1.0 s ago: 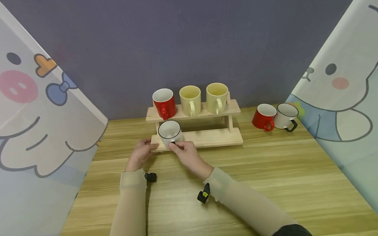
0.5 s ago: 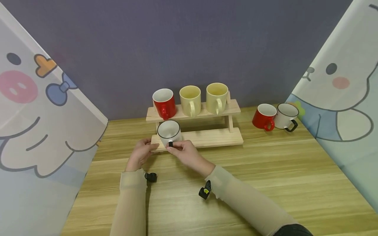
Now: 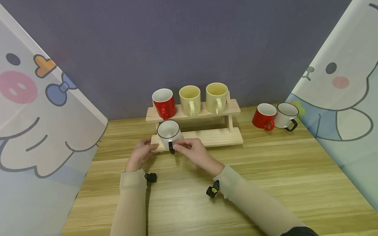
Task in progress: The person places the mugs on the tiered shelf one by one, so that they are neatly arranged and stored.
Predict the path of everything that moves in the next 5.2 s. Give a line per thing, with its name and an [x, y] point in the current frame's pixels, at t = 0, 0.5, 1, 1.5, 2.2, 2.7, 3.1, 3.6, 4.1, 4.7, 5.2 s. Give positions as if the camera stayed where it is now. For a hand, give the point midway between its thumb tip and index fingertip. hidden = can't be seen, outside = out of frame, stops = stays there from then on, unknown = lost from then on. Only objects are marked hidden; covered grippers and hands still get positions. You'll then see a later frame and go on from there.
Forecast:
red mug with white interior: [264, 115] [264, 115] [264, 115] [264, 115] [264, 115] [264, 115] [264, 116] [264, 116] [259, 117] [258, 116] [250, 122]
right hand: [172, 147] [198, 136] [229, 125] [260, 119] [277, 120] [274, 120] [273, 121] [269, 121] [266, 122] [263, 123] [254, 131]

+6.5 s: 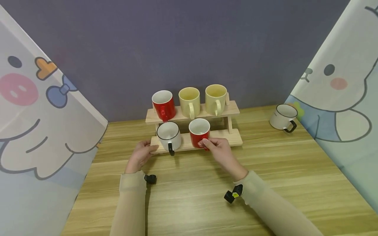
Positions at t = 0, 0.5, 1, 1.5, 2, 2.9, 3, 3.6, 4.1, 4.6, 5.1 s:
right hand: [201, 143] [194, 143] [193, 144] [196, 145] [214, 137] [255, 124] [260, 123] [285, 120] [301, 116] [295, 123] [289, 123]

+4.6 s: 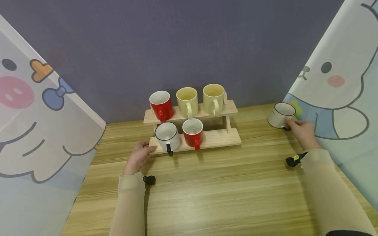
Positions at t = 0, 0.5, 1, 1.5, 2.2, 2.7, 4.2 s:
white mug with black rim and handle: [282, 115] [281, 115] [275, 117] [266, 118] [242, 124] [231, 128] [219, 130]
right hand: [293, 121] [287, 121] [282, 123] [269, 125] [247, 133] [236, 138] [218, 140]

